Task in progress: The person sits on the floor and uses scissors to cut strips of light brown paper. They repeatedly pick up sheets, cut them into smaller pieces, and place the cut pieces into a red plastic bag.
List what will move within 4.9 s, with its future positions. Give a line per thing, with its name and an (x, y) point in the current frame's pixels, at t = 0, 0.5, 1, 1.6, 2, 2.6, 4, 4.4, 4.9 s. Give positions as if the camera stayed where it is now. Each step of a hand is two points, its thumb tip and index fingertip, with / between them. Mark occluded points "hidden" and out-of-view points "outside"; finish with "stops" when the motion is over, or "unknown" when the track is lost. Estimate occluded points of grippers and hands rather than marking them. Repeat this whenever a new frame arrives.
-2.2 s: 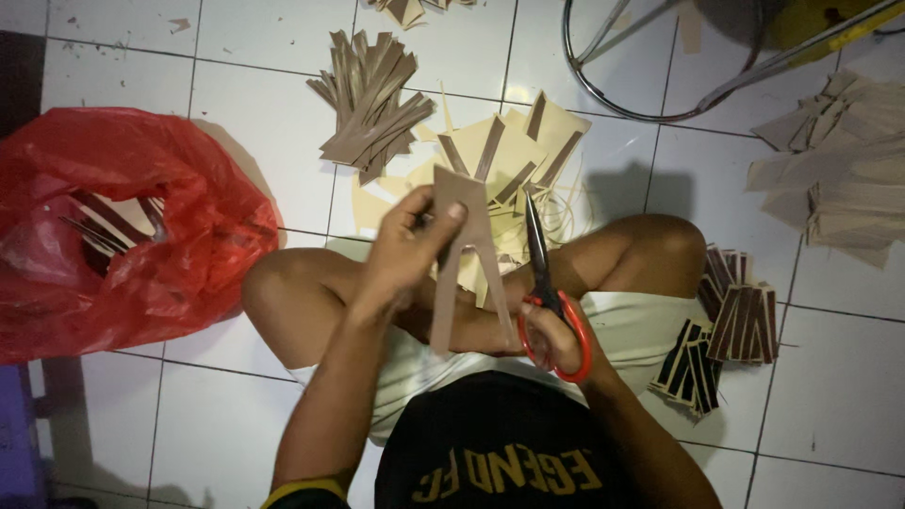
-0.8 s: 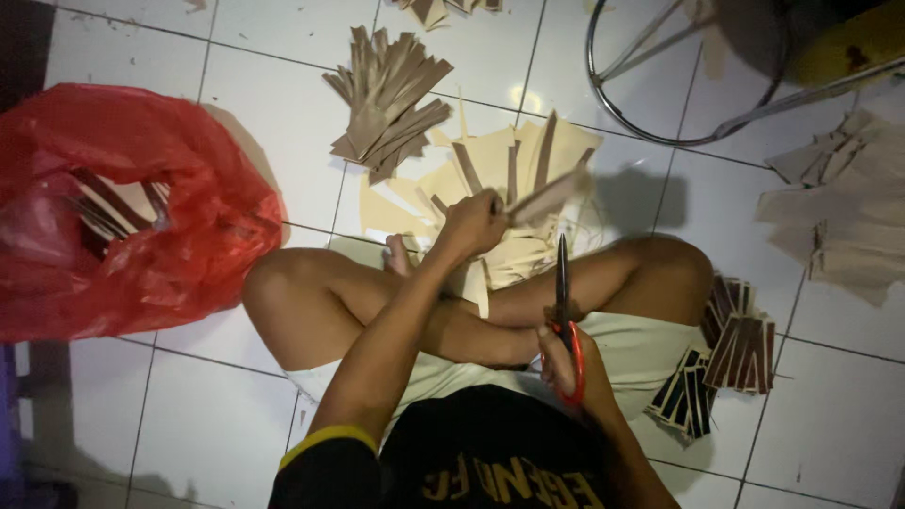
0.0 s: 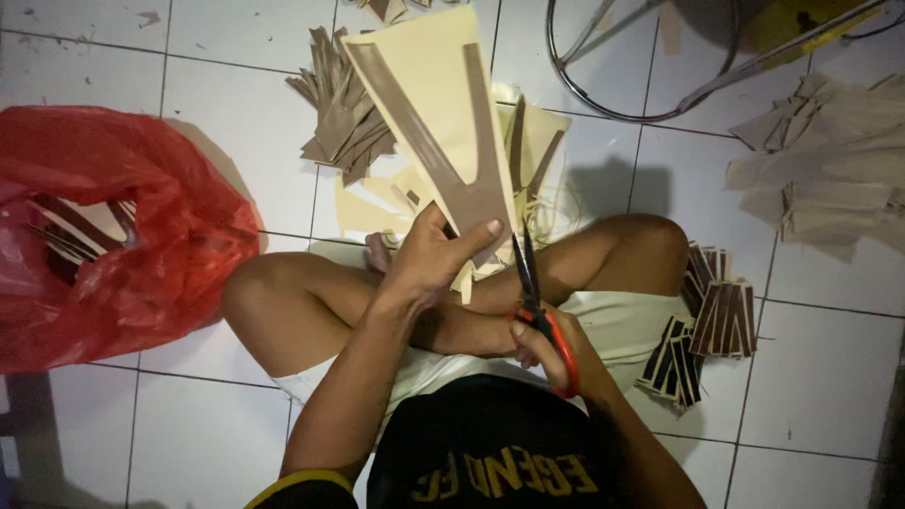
red-handled scissors: (536, 311) (537, 309) (529, 309) (526, 309) (537, 299) (539, 284) (566, 309) (560, 315) (560, 318)
cream sheet with brown V-shaped piece: (445, 134) (468, 146) (457, 177) (449, 178) (471, 206) (477, 231) (448, 287) stops
left hand: (493, 225)/(494, 208) (507, 253)/(510, 232) (494, 224)/(486, 216) (483, 213)/(479, 209) (504, 239)/(498, 236) (509, 244)/(500, 254) (451, 314)/(449, 276) (449, 314)/(452, 277) (444, 304)/(446, 281)
right hand: (522, 328)/(519, 333) (527, 330)/(525, 347) (514, 328)/(513, 355) (516, 334)/(520, 348) (521, 319)/(522, 350) (524, 307)/(521, 334) (552, 339)/(563, 332) (552, 348)/(557, 338) (554, 351)/(562, 347)

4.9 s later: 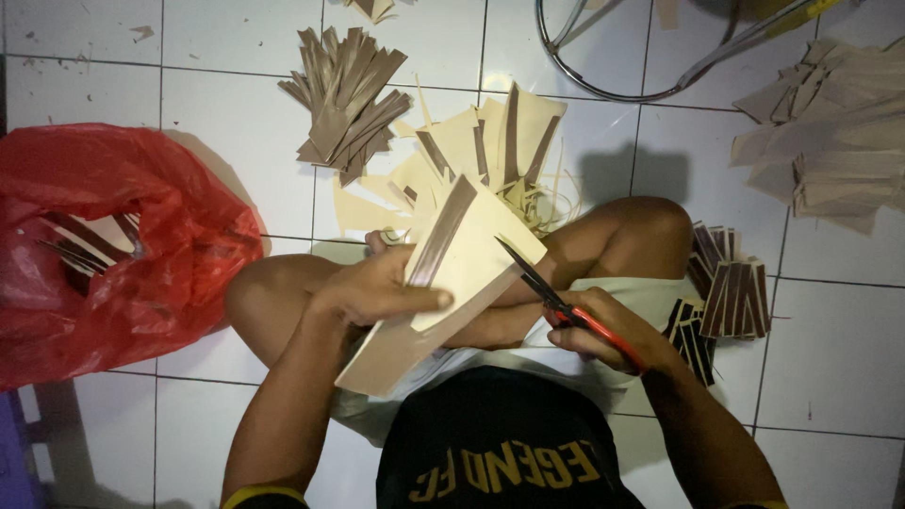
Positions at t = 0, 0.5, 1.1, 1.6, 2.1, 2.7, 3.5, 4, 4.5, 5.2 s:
red-handled scissors: (563, 307) (536, 303) (527, 306) (524, 309) (523, 303) (526, 307) (528, 306) (530, 302) (543, 316) (540, 318)
cream sheet with brown V-shaped piece: (444, 283) (443, 186) (470, 158) (471, 173) (480, 189) (488, 207) (477, 208) (497, 187) (471, 240) (498, 189)
left hand: (445, 298)/(447, 275) (452, 223)/(441, 194) (467, 212)/(462, 182) (445, 189)/(447, 170) (450, 205)/(453, 186) (448, 211)/(452, 190) (443, 206)/(433, 168) (454, 225)/(443, 199) (447, 216)/(461, 211) (475, 227)/(474, 209)
right hand: (558, 340)/(567, 335) (524, 325)/(526, 335) (518, 332)/(529, 357) (516, 331)/(520, 348) (507, 319)/(522, 348) (507, 327)/(529, 354) (514, 327)/(534, 352) (512, 319)/(525, 338) (531, 338)/(541, 343) (529, 338)/(545, 357)

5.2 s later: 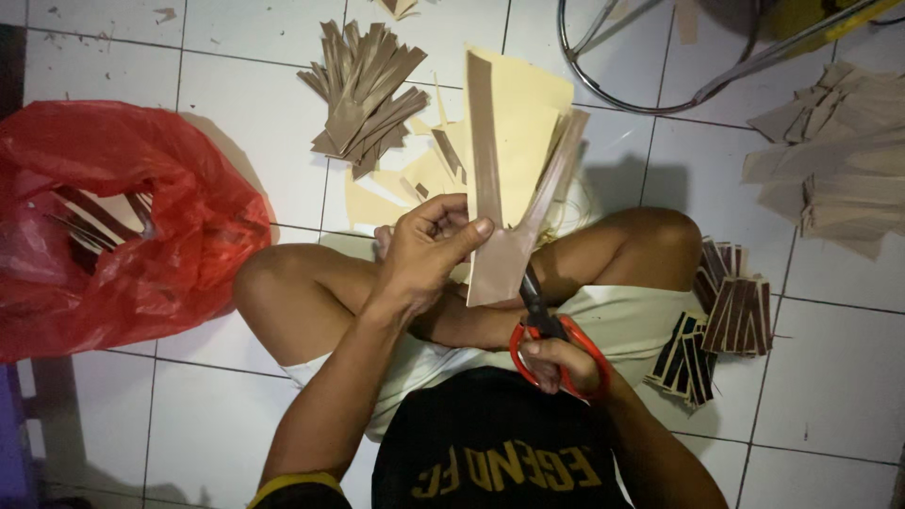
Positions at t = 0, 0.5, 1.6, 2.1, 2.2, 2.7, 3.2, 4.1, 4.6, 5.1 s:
red-handled scissors: (544, 322) (547, 318) (534, 306) (534, 298) (532, 298) (538, 285) (542, 296) (532, 304) stops
cream sheet with brown V-shaped piece: (512, 191) (520, 196) (512, 250) (514, 275) (516, 274) (522, 314) (449, 337) (377, 136) (424, 103) (442, 121)
left hand: (486, 227)/(486, 209) (497, 235)/(495, 217) (488, 224)/(477, 163) (488, 217)/(478, 167) (491, 217)/(481, 170) (509, 245)/(501, 197) (479, 282)/(515, 243) (424, 199)/(420, 182) (474, 214)/(470, 179) (479, 210)/(461, 161)
right hand: (532, 342)/(548, 362) (532, 336)/(547, 358) (524, 329)/(500, 329) (521, 320)/(498, 321) (516, 313)/(496, 322) (519, 305)/(509, 324) (525, 318)/(524, 318) (513, 318)/(513, 325) (503, 321)/(514, 348) (511, 319)/(517, 341)

